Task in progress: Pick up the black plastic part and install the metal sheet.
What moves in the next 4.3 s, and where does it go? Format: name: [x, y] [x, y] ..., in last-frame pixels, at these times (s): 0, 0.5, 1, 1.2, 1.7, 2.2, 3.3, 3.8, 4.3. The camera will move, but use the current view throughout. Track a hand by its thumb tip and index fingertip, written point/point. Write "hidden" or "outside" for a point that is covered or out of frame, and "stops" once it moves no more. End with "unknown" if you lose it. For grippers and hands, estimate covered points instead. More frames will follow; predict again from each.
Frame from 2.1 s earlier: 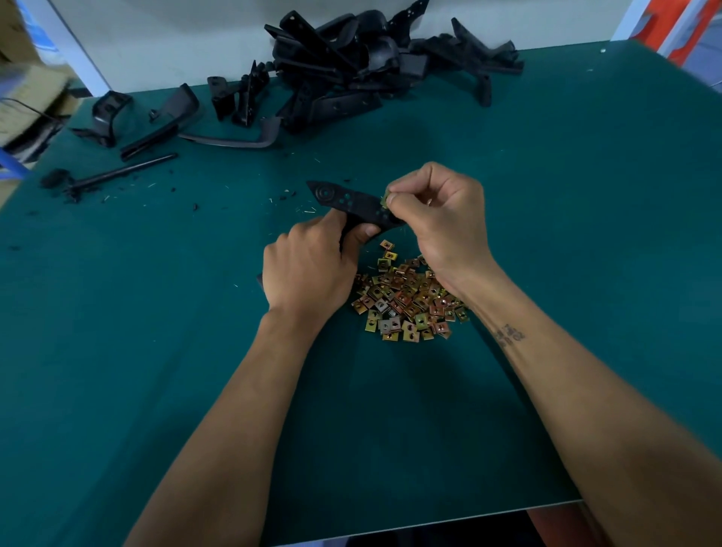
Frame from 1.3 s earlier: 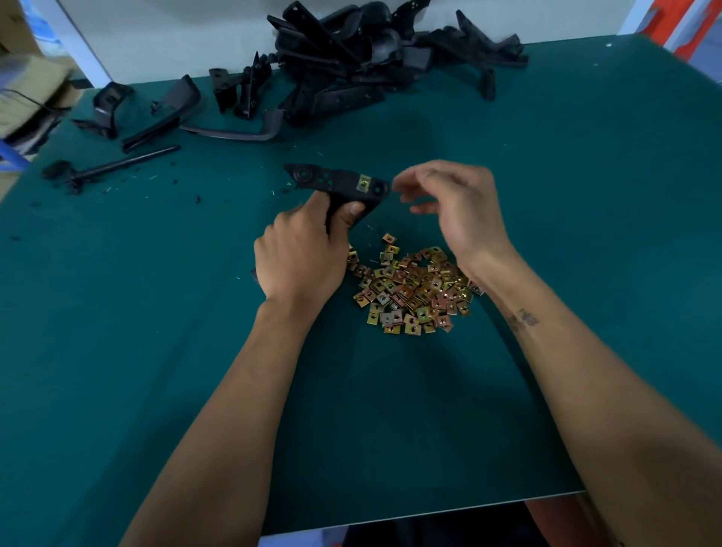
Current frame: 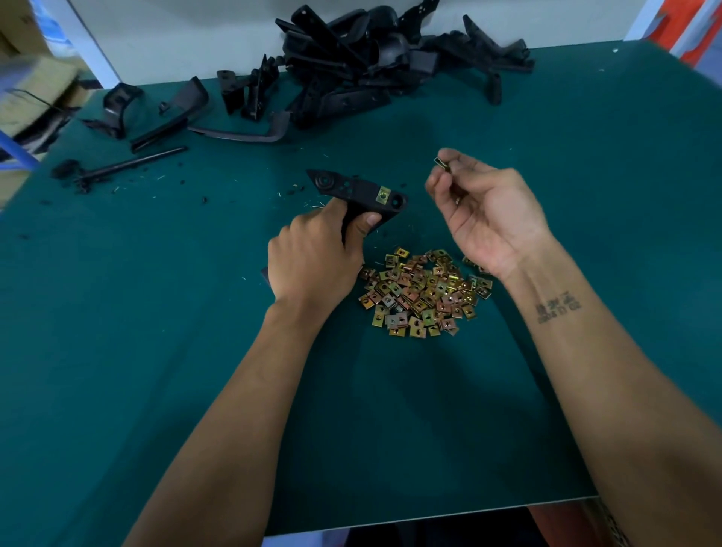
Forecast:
black plastic bracket: [353, 201] [387, 215] [388, 214] [389, 215] [390, 217] [393, 219] [381, 215] [374, 204] [363, 189]
brass metal clip: [384, 195] [419, 221] [420, 220] [420, 221] [421, 222] [425, 231] hidden [407, 215] [385, 184]
brass metal clip: [442, 165] [402, 178] [404, 186] [410, 173] [397, 185] [394, 196] [383, 196] [373, 198] [345, 176]
left hand: [371, 208]/[342, 220] [408, 228]/[373, 233] [405, 226]/[374, 230] [406, 227]/[375, 229] [406, 228]/[376, 232] [408, 232]/[382, 232] [382, 228]/[367, 244] [367, 226]/[355, 242] [358, 193]/[348, 213]
right hand: [447, 172]/[437, 159] [409, 170]/[406, 170] [404, 182]/[409, 174] [402, 188]/[407, 161] [399, 192]/[400, 171] [397, 193]/[397, 174] [393, 193]/[377, 176] [380, 220]/[370, 150] [382, 197]/[389, 178]

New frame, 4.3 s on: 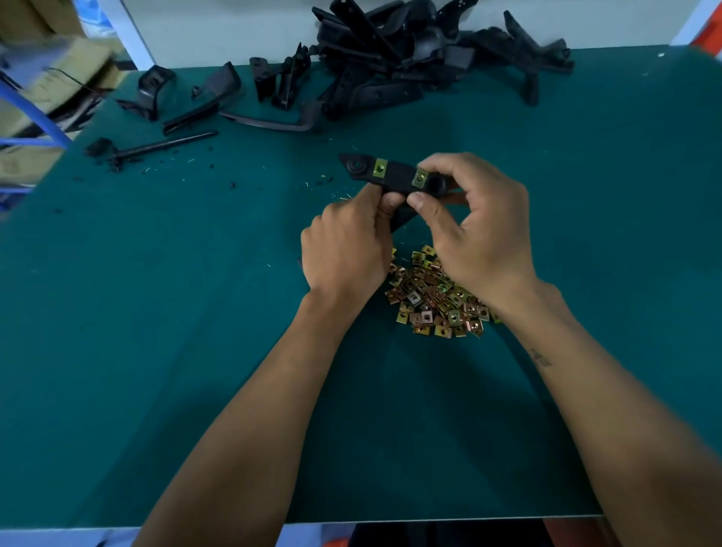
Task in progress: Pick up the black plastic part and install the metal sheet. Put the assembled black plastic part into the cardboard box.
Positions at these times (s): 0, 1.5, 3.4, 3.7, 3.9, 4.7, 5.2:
black plastic bracket: [278, 125] [278, 125] [278, 125] [278, 125] [278, 125] [342, 68] [454, 209]
brass metal clip: [380, 168] [405, 188] hidden hidden hidden hidden hidden
left hand: [392, 186]/[378, 206] [385, 218]/[379, 228] outside [364, 181]/[386, 175] [317, 188]/[334, 183] [308, 187]/[322, 180] [379, 176]/[440, 198]
right hand: [417, 191]/[425, 173] [410, 193]/[413, 185] unknown

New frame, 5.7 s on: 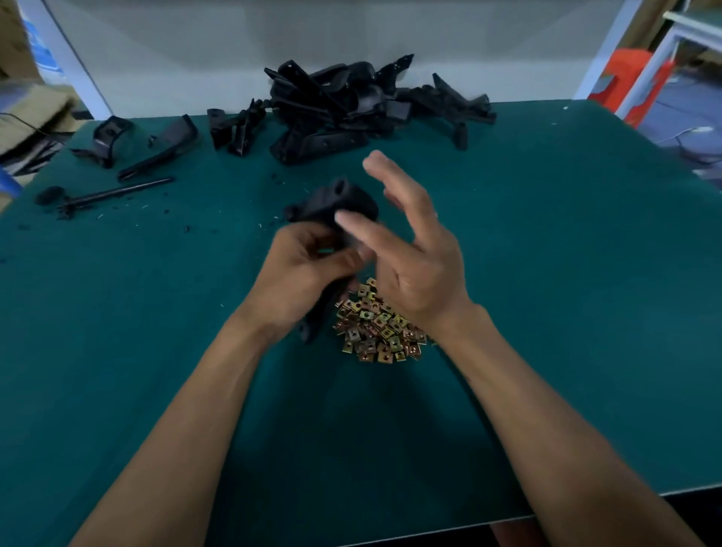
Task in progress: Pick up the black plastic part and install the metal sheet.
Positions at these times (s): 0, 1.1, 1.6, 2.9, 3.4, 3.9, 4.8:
black plastic bracket: [336, 231] [332, 246] [342, 252] [346, 254] [351, 256] [344, 256] [339, 253]
brass metal clip: hidden hidden [398, 228] [386, 227] [387, 238] [380, 239] [375, 250]
left hand: [365, 248]/[356, 260] [348, 257]/[321, 278] [360, 261]/[335, 274] [364, 261]/[341, 269] [370, 261]/[345, 273] [364, 256]/[331, 280] [360, 256]/[329, 278]
right hand: [382, 217]/[349, 205] [375, 277]/[379, 279] [403, 230]/[396, 222] [387, 238]/[398, 227] [388, 247]/[398, 243] [380, 243]/[390, 238] [381, 246]/[382, 250]

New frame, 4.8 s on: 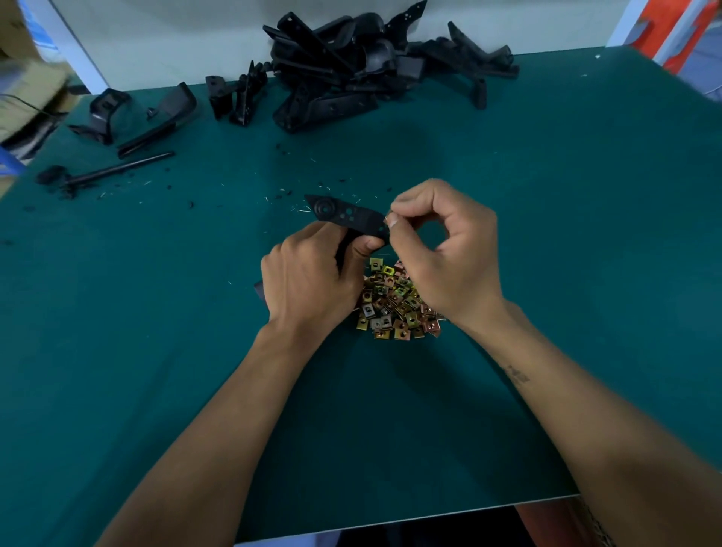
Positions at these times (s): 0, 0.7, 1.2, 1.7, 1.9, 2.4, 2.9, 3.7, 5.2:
black plastic bracket: [350, 223] [344, 223] [340, 220] [320, 204] [318, 204] [324, 208] [326, 209] [332, 210] [316, 229]
brass metal clip: [389, 219] [386, 211] [374, 220] [345, 195] [346, 193] [351, 195] [352, 198] [333, 185] [303, 212]
brass metal clip: hidden hidden hidden hidden hidden hidden [383, 244] [386, 211] [377, 217]
left hand: [372, 227]/[340, 252] [364, 218]/[330, 246] [358, 219]/[333, 246] [335, 204]/[317, 236] [332, 204]/[316, 229] [338, 213]/[320, 233] [340, 217]/[322, 238] [381, 226]/[353, 205] [375, 225]/[370, 217]
right hand: [396, 215]/[397, 219] [387, 219]/[393, 203] [392, 204]/[389, 230] [358, 245]/[386, 159] [390, 216]/[379, 188] [372, 263]/[371, 262] [377, 250]/[375, 243] [383, 222]/[397, 208] [382, 240]/[386, 226]

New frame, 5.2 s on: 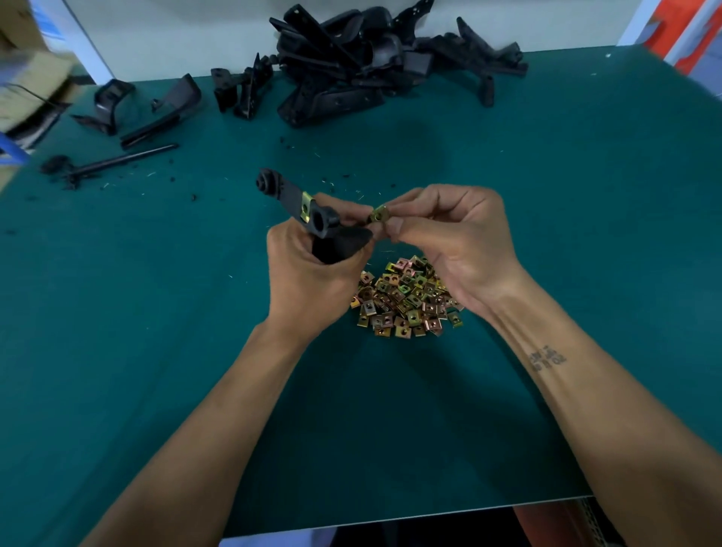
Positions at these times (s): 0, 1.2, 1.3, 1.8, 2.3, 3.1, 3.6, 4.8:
black plastic bracket: [318, 223] [355, 240] [358, 240] [369, 241] [369, 224] [369, 228] [347, 227] [338, 216]
brass metal clip: [306, 206] [371, 251] [374, 251] [390, 255] [386, 224] [379, 224] [362, 233] [346, 214]
brass metal clip: [380, 213] [389, 229] [391, 229] [393, 234] hidden hidden [377, 221] [372, 207]
left hand: [378, 221]/[374, 213] [371, 243]/[384, 231] [367, 243]/[382, 231] [361, 258]/[361, 253] [359, 254]/[350, 249] [371, 257]/[353, 251] [375, 246]/[347, 237] [369, 225]/[354, 219]
right hand: [385, 236]/[389, 222] [393, 235]/[403, 235] [394, 235]/[403, 236] [391, 245]/[400, 245] [385, 247]/[400, 251] [379, 241]/[398, 244] [372, 236]/[395, 245] [377, 217]/[377, 207]

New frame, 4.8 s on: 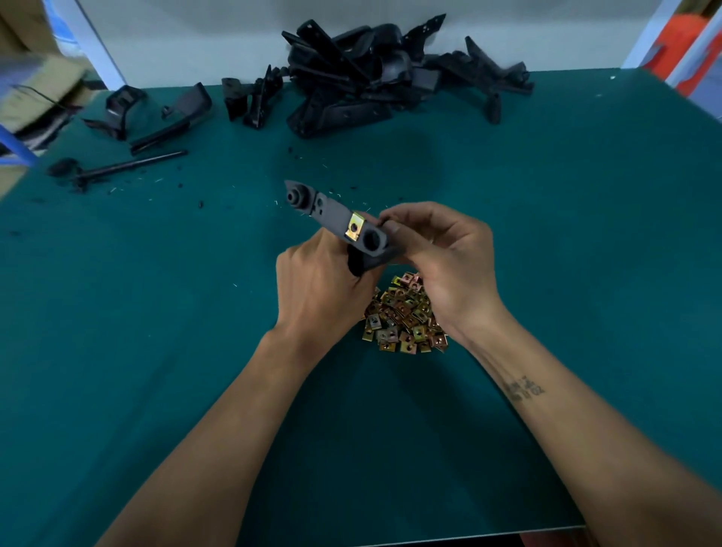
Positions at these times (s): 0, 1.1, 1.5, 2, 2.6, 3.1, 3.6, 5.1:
black plastic bracket: [346, 229] [385, 243] [385, 240] [393, 242] [397, 241] [388, 240] [382, 239] [496, 161]
brass metal clip: [354, 227] [416, 246] [423, 245] [433, 262] [432, 257] hidden hidden [511, 118]
brass metal clip: [381, 221] [423, 199] [422, 199] [403, 218] [405, 213] [398, 222] [392, 224] [452, 140]
left hand: [378, 239]/[362, 232] [414, 256]/[366, 270] [400, 245]/[373, 251] [410, 254]/[376, 266] [414, 257]/[381, 253] [392, 251]/[370, 269] [384, 256]/[362, 277] [513, 162]/[480, 219]
right hand: [386, 232]/[386, 221] [422, 210]/[420, 194] [422, 203]/[427, 192] [407, 218]/[406, 200] [406, 220]/[413, 208] [401, 225]/[405, 222] [397, 229]/[393, 217] [514, 285]/[518, 261]

